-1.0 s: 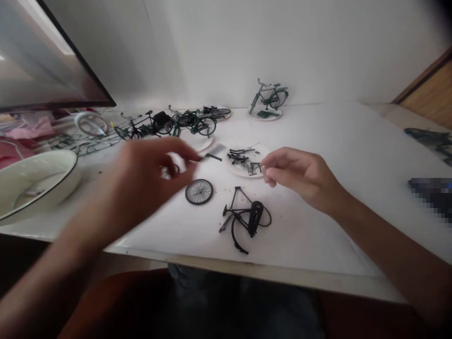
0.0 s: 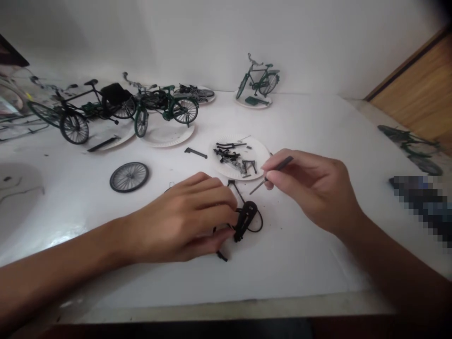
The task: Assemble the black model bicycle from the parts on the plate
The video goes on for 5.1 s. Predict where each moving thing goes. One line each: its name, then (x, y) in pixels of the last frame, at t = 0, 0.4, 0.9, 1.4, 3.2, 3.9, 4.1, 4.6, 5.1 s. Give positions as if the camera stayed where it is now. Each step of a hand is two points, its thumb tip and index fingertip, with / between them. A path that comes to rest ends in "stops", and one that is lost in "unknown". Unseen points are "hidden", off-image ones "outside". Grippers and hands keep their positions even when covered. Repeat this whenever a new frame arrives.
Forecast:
small black screwdriver: (273, 173) (259, 193) (258, 194) (256, 196) (254, 205) (265, 209) (263, 208) (240, 211) (239, 212)
left hand: (230, 228)/(234, 228) (228, 217)/(237, 219) (228, 236)/(248, 228) (226, 238)/(252, 228) (225, 241)/(252, 227) (226, 240)/(253, 228) (225, 239)/(253, 227) (226, 239)/(251, 228) (225, 242)/(248, 231)
right hand: (267, 175)/(264, 171) (262, 203)/(257, 175) (258, 204)/(248, 188) (258, 203)/(245, 191) (252, 202)/(243, 198) (258, 212)/(241, 208) (259, 213)/(238, 193) (261, 204)/(232, 171) (250, 201)/(228, 169)

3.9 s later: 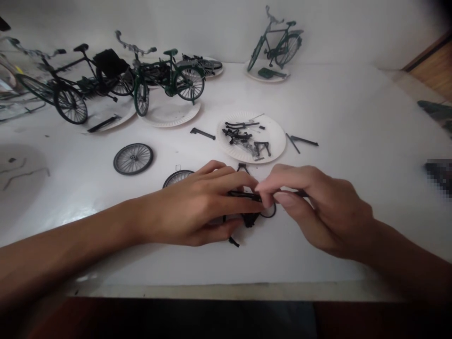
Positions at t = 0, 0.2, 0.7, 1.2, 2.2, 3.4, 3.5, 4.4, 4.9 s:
black model bicycle frame: (247, 202) (247, 203) (246, 204) (246, 202) (245, 204) (246, 205) (246, 204) (249, 205) (231, 193)
small black screwdriver: (294, 193) (293, 192) (276, 193) (275, 194) (275, 195) (286, 190) (285, 191) (324, 145) (342, 115)
left hand: (238, 226)/(269, 214) (237, 225)/(268, 213) (238, 224)/(265, 214) (237, 228)/(262, 218) (238, 228)/(267, 211) (236, 225)/(265, 211) (237, 224)/(265, 210) (235, 211)/(259, 202) (213, 172)/(239, 183)
right hand: (276, 197)/(259, 193) (278, 198)/(255, 175) (281, 189)/(251, 148) (269, 185)/(246, 146) (278, 191)/(242, 164) (269, 194)/(244, 178) (271, 197)/(241, 177) (301, 147)/(290, 150) (325, 118)/(330, 142)

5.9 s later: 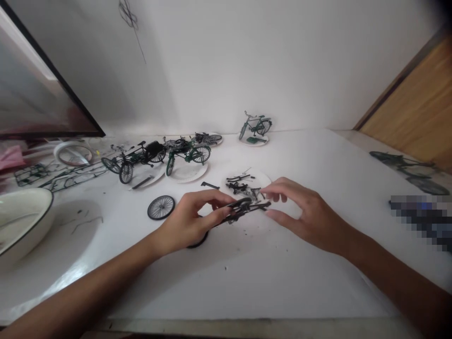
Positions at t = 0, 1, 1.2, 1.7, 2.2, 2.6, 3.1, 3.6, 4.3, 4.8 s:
black model bicycle frame: (241, 208) (248, 267) (247, 262) (248, 261) (250, 243) (249, 262) (250, 260) (252, 267) (253, 256) (248, 252)
left hand: (234, 212)/(236, 207) (250, 231)/(249, 231) (250, 228)/(249, 229) (249, 225)/(245, 226) (242, 220)/(241, 218) (248, 225)/(244, 227) (249, 226)/(243, 229) (248, 227)/(240, 231) (248, 226)/(238, 230) (251, 228)/(241, 227)
right hand: (266, 213)/(262, 197) (245, 254)/(252, 250) (246, 251)/(250, 245) (248, 249)/(250, 245) (253, 233)/(254, 227) (251, 252)/(256, 246) (251, 249)/(253, 243) (251, 255)/(254, 250) (255, 232)/(246, 239) (256, 238)/(247, 239)

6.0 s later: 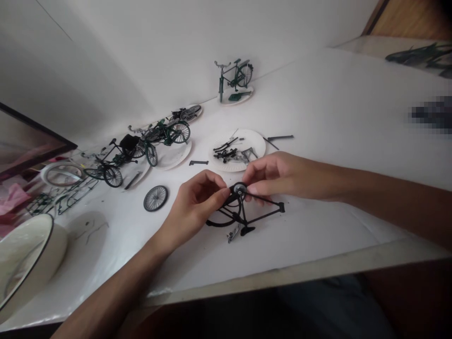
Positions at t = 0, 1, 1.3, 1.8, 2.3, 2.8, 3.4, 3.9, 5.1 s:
black model bicycle frame: (242, 209) (240, 214) (241, 214) (244, 218) (244, 221) (238, 211) (231, 181) (224, 175) (235, 158)
left hand: (232, 188)/(226, 189) (234, 192)/(225, 196) (234, 195)/(222, 199) (237, 197)/(225, 202) (237, 198)/(227, 202) (228, 205)/(219, 201) (216, 195)/(221, 183) (212, 190)/(223, 189) (216, 184)/(198, 171)
right hand: (245, 191)/(245, 193) (246, 194)/(244, 201) (248, 200)/(243, 204) (245, 203)/(238, 199) (244, 201)/(241, 210) (251, 194)/(242, 193) (250, 181)/(240, 174) (242, 180)/(237, 199) (244, 173)/(245, 174)

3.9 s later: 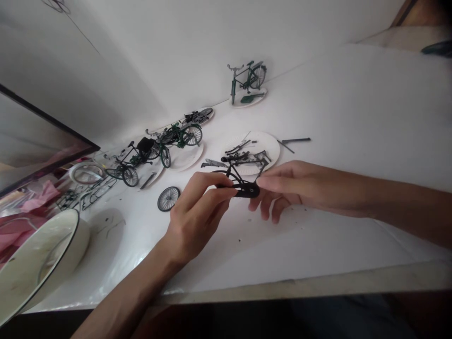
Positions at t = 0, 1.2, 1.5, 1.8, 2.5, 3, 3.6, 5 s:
black model bicycle frame: (239, 180) (250, 162) (249, 162) (243, 168) (246, 168) (250, 174) (262, 218) (262, 220)
black spoked model wheel: (200, 209) (200, 209) (200, 209) (200, 209) (200, 209) (200, 209) (200, 209) (194, 199)
left hand: (225, 194)/(238, 194) (230, 189)/(213, 175) (239, 190)/(221, 172) (248, 192)/(228, 170) (233, 184)/(219, 170) (238, 192)/(232, 173) (185, 168)/(194, 167) (218, 194)/(202, 200)
right hand: (258, 185)/(251, 205) (259, 179)/(259, 179) (257, 180)/(255, 181) (254, 188)/(243, 188) (255, 184)/(255, 185) (259, 190)/(251, 175) (267, 205)/(274, 210) (248, 153)/(248, 156)

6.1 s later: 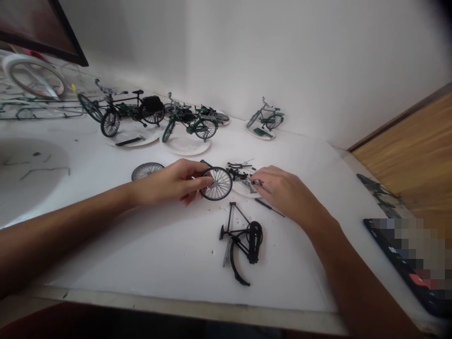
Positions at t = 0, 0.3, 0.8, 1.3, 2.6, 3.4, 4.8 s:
black spoked model wheel: (216, 184) (217, 185) (216, 187) (216, 188) (223, 189) (218, 205) (223, 206)
left hand: (217, 181)/(201, 192) (217, 183)/(201, 193) (217, 186)/(201, 195) (216, 188)/(201, 196) (217, 191)/(213, 190) (213, 202)/(211, 197) (220, 203)/(212, 193)
right hand: (257, 184)/(251, 187) (256, 183)/(249, 183) (255, 182)/(249, 185) (262, 174)/(255, 175) (257, 182)/(254, 181) (227, 196)/(230, 202) (235, 200)/(231, 201)

